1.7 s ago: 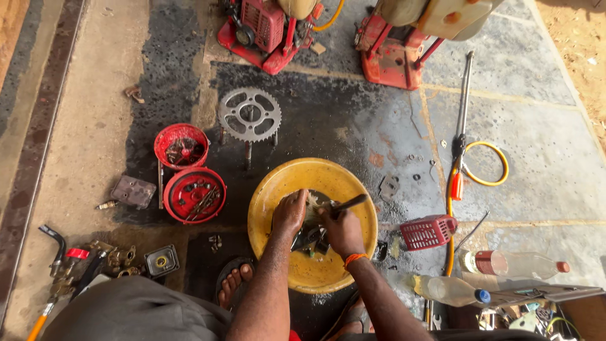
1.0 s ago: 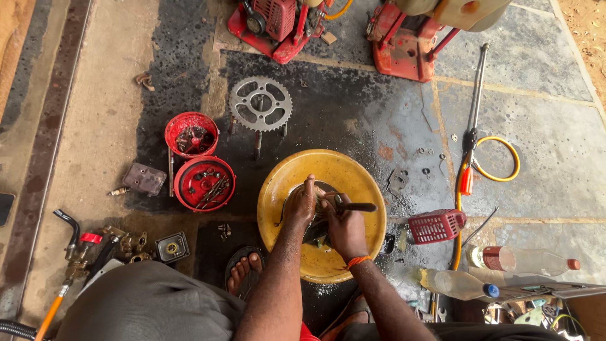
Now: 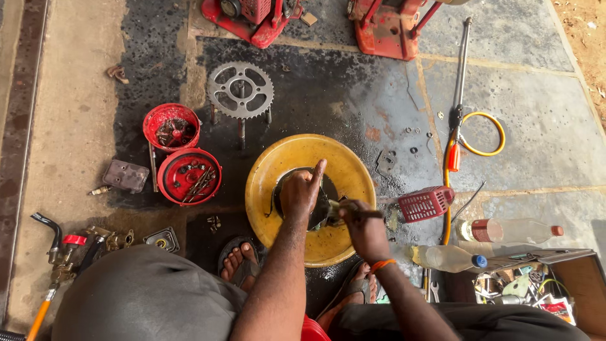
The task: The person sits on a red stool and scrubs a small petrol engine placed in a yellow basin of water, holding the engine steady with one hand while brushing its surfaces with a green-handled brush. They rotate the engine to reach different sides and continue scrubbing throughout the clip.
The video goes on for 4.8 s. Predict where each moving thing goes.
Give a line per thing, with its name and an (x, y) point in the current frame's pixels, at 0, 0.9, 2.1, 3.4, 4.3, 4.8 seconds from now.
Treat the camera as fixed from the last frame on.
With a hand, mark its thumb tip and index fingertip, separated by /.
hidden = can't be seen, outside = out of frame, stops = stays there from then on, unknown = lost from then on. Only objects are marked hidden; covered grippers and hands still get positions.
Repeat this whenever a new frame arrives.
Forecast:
small petrol engine: (312, 204) (327, 191) (314, 186) (310, 195) (309, 188) (306, 190)
black-handled paintbrush: (356, 213) (356, 215) (355, 212) (338, 208) (340, 204) (338, 211)
left hand: (325, 158)/(312, 184) (337, 158)/(318, 157) (332, 150)/(316, 158) (291, 168)/(285, 191) (291, 158)/(282, 181) (287, 161)/(282, 185)
right hand: (348, 207)/(350, 204) (343, 214)/(343, 209) (344, 199)/(347, 195) (341, 203)/(344, 195) (326, 194)/(323, 185) (323, 201)/(321, 194)

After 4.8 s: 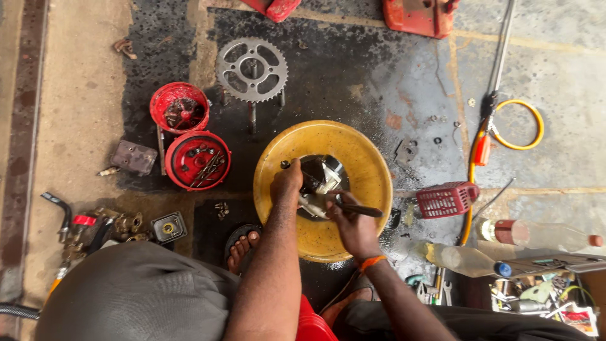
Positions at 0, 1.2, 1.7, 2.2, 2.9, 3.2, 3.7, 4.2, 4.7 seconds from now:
small petrol engine: (318, 187) (325, 179) (304, 176) (309, 169) (339, 190) (326, 209) (330, 210) (335, 208) (337, 209)
black-handled paintbrush: (352, 207) (369, 193) stops
green toothbrush: hidden hidden hidden (365, 173) (411, 235) (395, 263) (373, 270) (383, 255) (332, 232)
left hand: (298, 154)/(293, 179) (304, 147)/(294, 166) (280, 140)/(270, 159) (278, 133)/(281, 149) (284, 181)/(316, 174) (275, 200)/(294, 185) (281, 188)/(300, 196) (287, 179)/(311, 173) (279, 176)/(309, 168)
right hand: (337, 202)/(334, 193) (361, 200)/(359, 201) (320, 187)/(321, 160) (346, 163)/(342, 170) (440, 228)/(408, 216) (437, 273)/(419, 256) (396, 276)/(389, 255) (403, 266)/(395, 258) (334, 231)/(336, 229)

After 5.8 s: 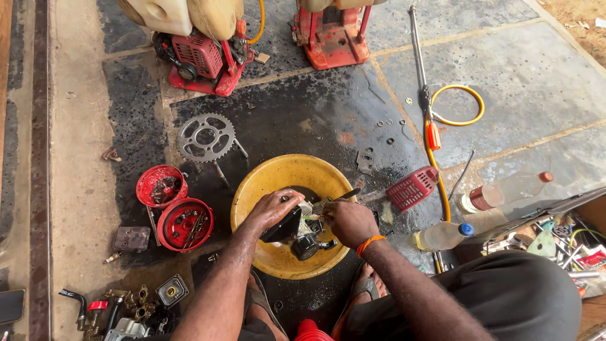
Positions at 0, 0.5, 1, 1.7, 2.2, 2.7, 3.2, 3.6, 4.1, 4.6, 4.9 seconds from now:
small petrol engine: (298, 227) (298, 223) (302, 221) (307, 229) (308, 226) (293, 221) (279, 213) (285, 214) (287, 217) (284, 206) (275, 209)
green toothbrush: (315, 217) (315, 213) (312, 218) (316, 221) (307, 219) (336, 207) (314, 220) (312, 223) (304, 231) (300, 222) (291, 217)
left hand: (302, 196)/(304, 196) (302, 191)/(281, 200) (303, 190)/(281, 189) (305, 202)/(287, 210) (300, 197)/(284, 212) (277, 191)/(265, 211) (263, 186)/(249, 202) (263, 194)/(262, 213) (263, 197)/(264, 212) (253, 194)/(268, 204) (252, 186)/(261, 199)
right hand: (326, 217)/(324, 212) (322, 214)/(320, 212) (321, 220)/(322, 221) (323, 222)/(328, 224) (322, 232)/(318, 226) (345, 211)/(351, 212) (319, 223)/(324, 222) (317, 227)/(320, 225) (313, 235)/(318, 231) (306, 229)/(303, 221) (299, 227)/(291, 216)

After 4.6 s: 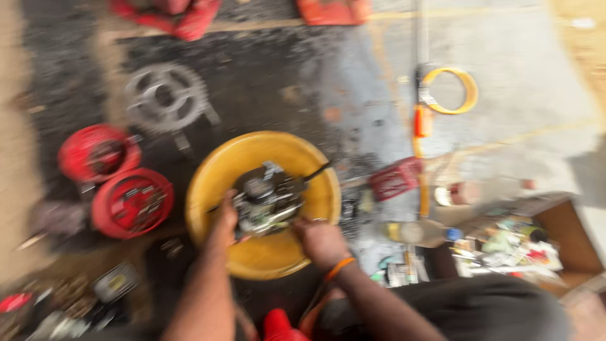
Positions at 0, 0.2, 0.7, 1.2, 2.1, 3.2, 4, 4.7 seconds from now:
small petrol engine: (265, 199) (253, 199) (259, 186) (255, 181) (273, 214) (274, 201) (269, 209) (285, 215)
green toothbrush: (287, 224) (276, 218) (269, 211) (261, 203) (288, 252) (289, 238) (288, 241) (299, 246)
left hand: (229, 184)/(244, 194) (226, 171)/(235, 184) (232, 161)/(251, 181) (215, 167)/(237, 182) (228, 213)/(253, 210) (224, 201)/(244, 202) (222, 208)/(244, 201) (239, 207)/(242, 196)
right hand: (295, 235)/(291, 223) (285, 231)/(276, 216) (270, 210)/(266, 202) (270, 214)/(270, 201) (309, 271)/(303, 254) (300, 250)/(305, 239) (315, 254)/(309, 240) (307, 249)/(304, 255)

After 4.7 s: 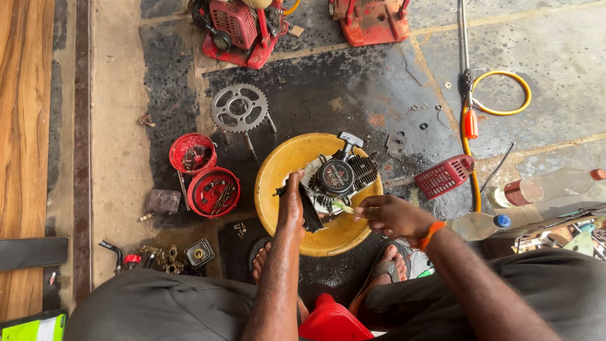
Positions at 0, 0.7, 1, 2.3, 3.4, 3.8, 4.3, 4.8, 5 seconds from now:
small petrol engine: (337, 185) (336, 180) (336, 174) (320, 166) (330, 179) (320, 174) (292, 165) (290, 150) (280, 146)
green toothbrush: (350, 210) (342, 206) (349, 204) (346, 191) (348, 203) (346, 201) (366, 198) (327, 210) (331, 187)
left hand: (299, 171)/(301, 173) (298, 168)/(298, 178) (297, 165)/(303, 173) (280, 167)/(299, 165) (291, 166)/(309, 172) (283, 165)/(296, 168) (251, 180)/(287, 173) (263, 163)/(289, 154) (250, 165)/(279, 152)
right hand: (357, 211)/(355, 221) (347, 204)/(341, 218) (353, 208)/(360, 214) (361, 194)/(364, 201) (356, 212)/(368, 211) (356, 209)/(358, 208) (376, 208)/(380, 206) (331, 212)/(335, 213) (336, 197)/(334, 198)

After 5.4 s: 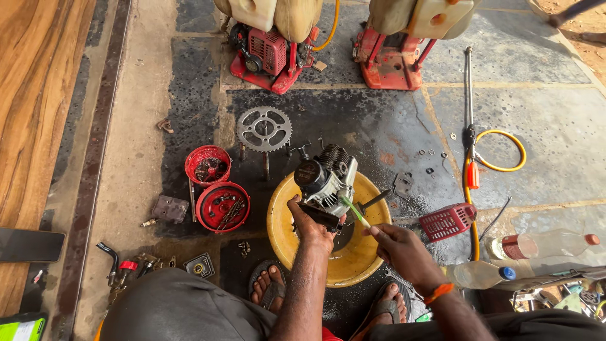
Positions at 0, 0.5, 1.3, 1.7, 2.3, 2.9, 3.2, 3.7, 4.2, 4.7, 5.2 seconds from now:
small petrol engine: (326, 182) (351, 197) (353, 206) (349, 208) (345, 198) (344, 195) (349, 205) (340, 207) (336, 201) (326, 200) (325, 212)
green toothbrush: (358, 214) (373, 223) (376, 231) (368, 236) (369, 226) (371, 218) (369, 226) (399, 220) (355, 236) (359, 230) (363, 232)
left hand: (292, 194)/(318, 187) (315, 188)/(326, 195) (320, 193)/(319, 196) (322, 194)/(320, 202) (304, 202)/(339, 200) (313, 189)/(334, 195) (323, 194)/(321, 201) (310, 192)/(314, 198) (297, 196)/(336, 198) (297, 186)/(301, 194) (288, 215)/(328, 216)
right hand: (373, 228)/(365, 235) (392, 241)/(387, 220) (381, 237)/(379, 235) (376, 243)/(368, 246) (378, 243)/(381, 230) (378, 229)/(380, 222) (382, 235)/(384, 234) (406, 238)/(407, 230) (360, 241)/(363, 239) (363, 233)/(362, 236) (378, 241)/(374, 242)

